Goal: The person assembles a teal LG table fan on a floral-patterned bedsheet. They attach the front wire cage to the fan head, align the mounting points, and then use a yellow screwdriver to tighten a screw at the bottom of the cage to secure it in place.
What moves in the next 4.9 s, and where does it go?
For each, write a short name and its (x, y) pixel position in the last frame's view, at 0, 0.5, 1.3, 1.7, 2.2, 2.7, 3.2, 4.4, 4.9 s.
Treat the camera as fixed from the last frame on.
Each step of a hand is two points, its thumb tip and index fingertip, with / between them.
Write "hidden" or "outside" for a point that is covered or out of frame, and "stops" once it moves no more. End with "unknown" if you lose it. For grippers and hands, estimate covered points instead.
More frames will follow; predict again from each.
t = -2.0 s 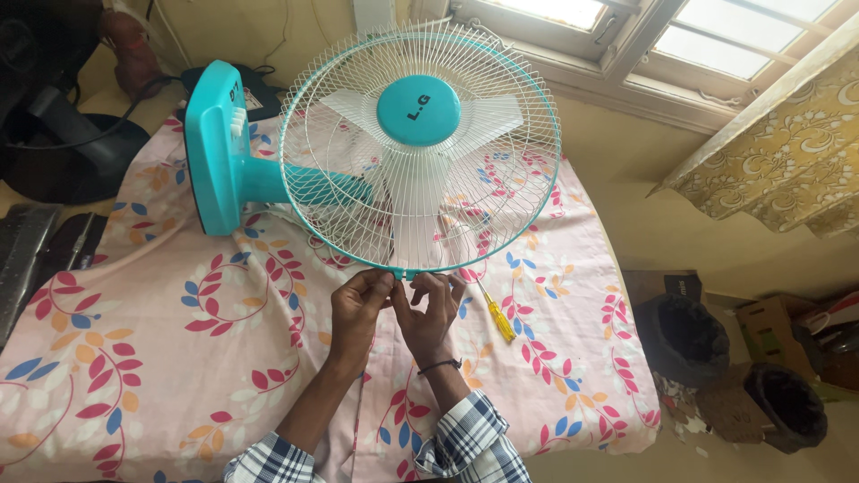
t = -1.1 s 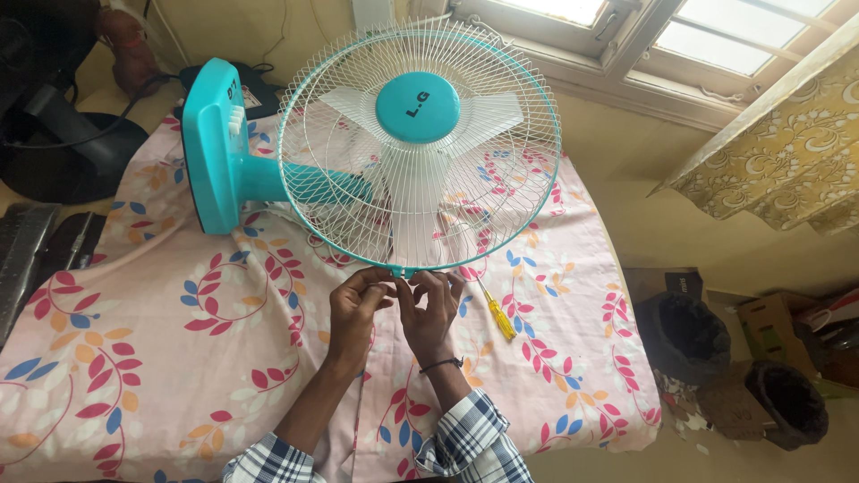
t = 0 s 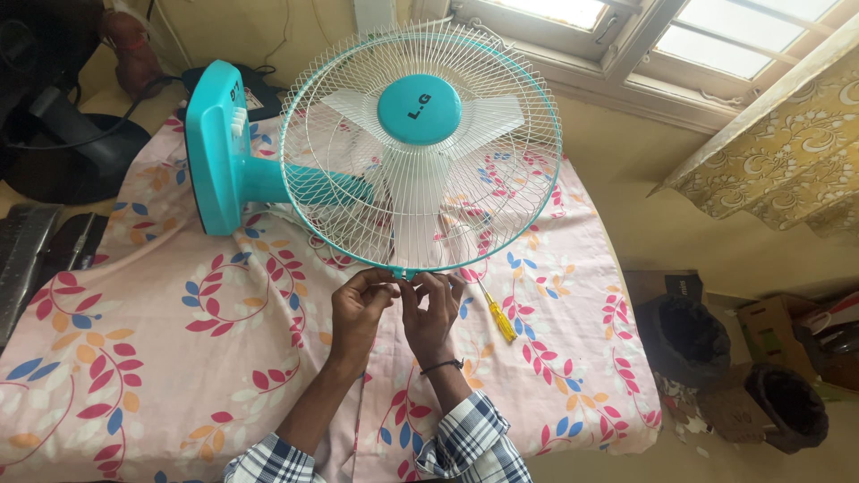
left hand: (392, 284)/(396, 277) (392, 271)/(395, 278) (392, 272)/(395, 277) (378, 267)/(390, 278) (393, 266)/(395, 278) (379, 276)/(392, 279) (386, 277)/(395, 274) stops

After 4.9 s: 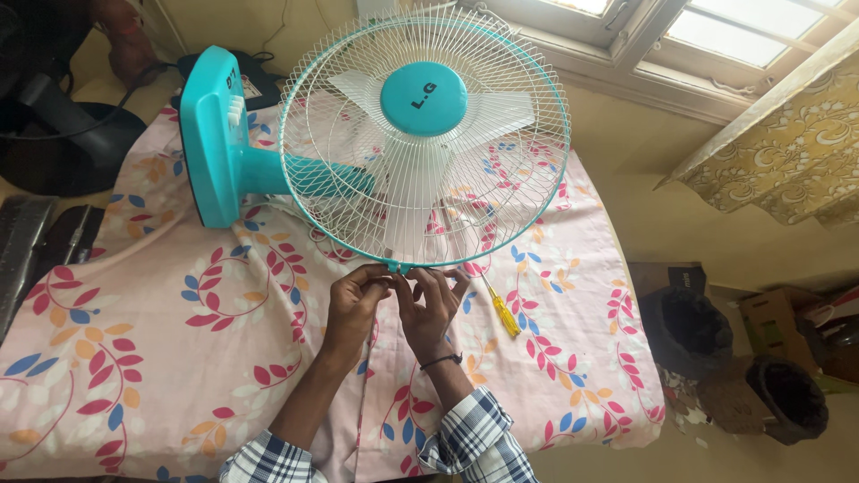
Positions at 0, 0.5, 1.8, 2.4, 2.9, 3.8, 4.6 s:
left hand: (386, 278)/(396, 272) (386, 276)/(396, 272) (382, 267)/(387, 274) (385, 270)/(389, 273) (387, 280)/(393, 274) (358, 267)/(369, 270) (377, 273)/(384, 273)

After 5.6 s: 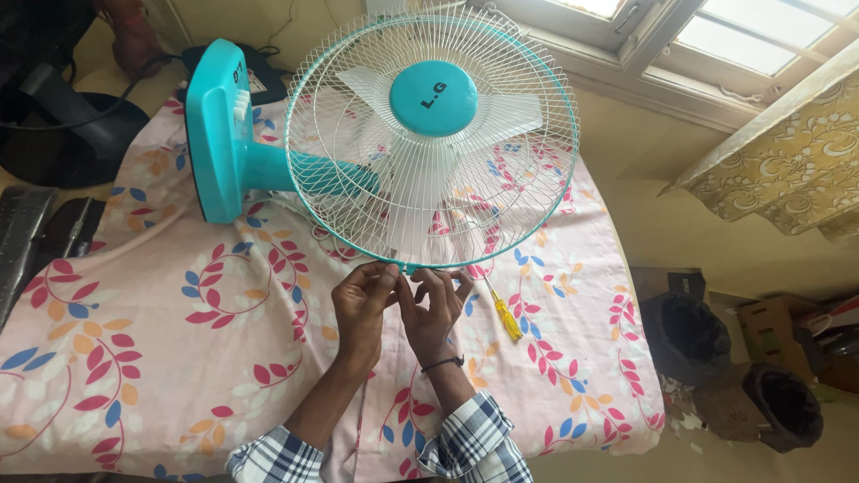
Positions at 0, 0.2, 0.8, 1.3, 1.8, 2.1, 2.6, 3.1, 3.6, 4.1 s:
yellow screwdriver: (503, 310) (503, 310) (503, 310) (503, 310) (503, 310) (503, 310) (503, 310) (503, 310) (510, 298) (511, 285)
left hand: (391, 271)/(396, 271) (390, 271)/(393, 270) (389, 273)/(387, 267) (387, 271)/(382, 268) (393, 275)/(386, 269) (389, 274)/(385, 268) (383, 271)/(391, 273) (387, 267)/(389, 270) (391, 268)/(393, 270) (373, 257)/(374, 260)
right hand: (399, 276)/(413, 277) (398, 276)/(412, 276) (400, 274)/(411, 276) (399, 275)/(411, 277) (402, 275)/(412, 277) (402, 274)/(413, 278) (403, 275)/(412, 278) (407, 277)/(413, 273) (507, 277)/(511, 284) (504, 290)/(507, 282)

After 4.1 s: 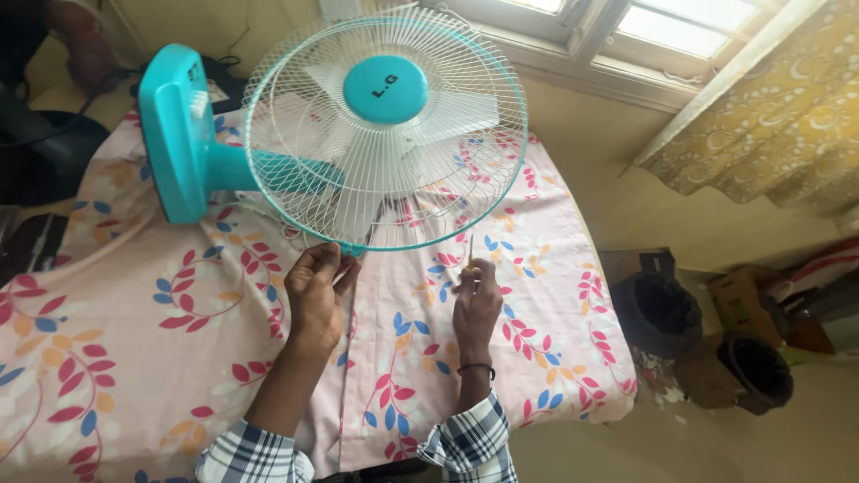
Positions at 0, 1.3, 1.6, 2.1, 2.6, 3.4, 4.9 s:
teal table fan with wire cage: (360, 134) (344, 113) (347, 109) (355, 106) stops
yellow screwdriver: (470, 266) (369, 222) (385, 233) (379, 240) (374, 238) (380, 234) (371, 236)
left hand: (334, 249)/(336, 252) (304, 196)/(309, 203) (304, 196)/(308, 203) (304, 198)/(307, 203) (305, 200)/(308, 204) (311, 208)/(314, 212) (311, 216)/(318, 217)
right hand: (467, 272)/(470, 265) (385, 232)/(401, 224) (408, 242)/(409, 235) (396, 250)/(396, 240) (390, 252)/(392, 239) (404, 247)/(399, 233) (383, 247)/(386, 233)

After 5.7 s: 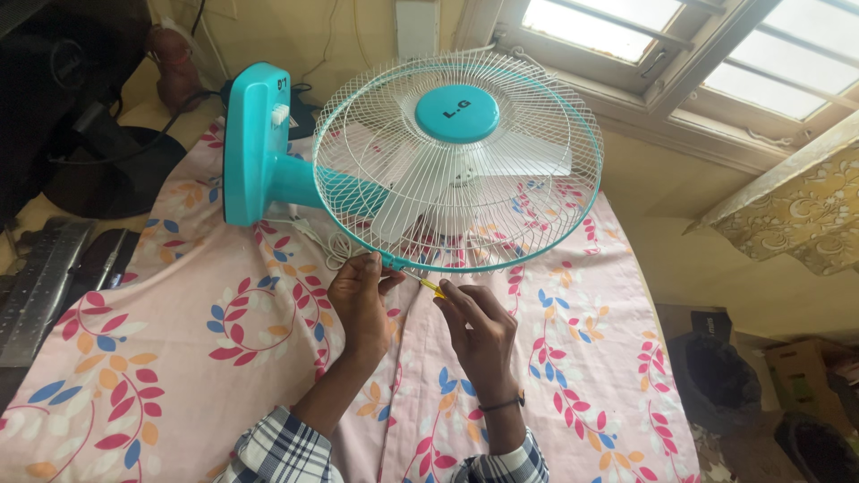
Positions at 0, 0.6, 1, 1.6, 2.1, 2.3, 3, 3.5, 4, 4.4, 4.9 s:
yellow screwdriver: (439, 290) (423, 290) (419, 300) (431, 301) (425, 302) (424, 304) (424, 299) (427, 308) stops
right hand: (441, 299)/(444, 281) (425, 296)/(434, 296) (425, 294)/(426, 303) (429, 311)/(437, 294) (429, 294)/(437, 309) (433, 303)/(441, 303) (425, 309)/(431, 300) (421, 313)/(441, 309) (432, 318)/(435, 296) (426, 314)/(431, 296) (426, 312)/(430, 309)

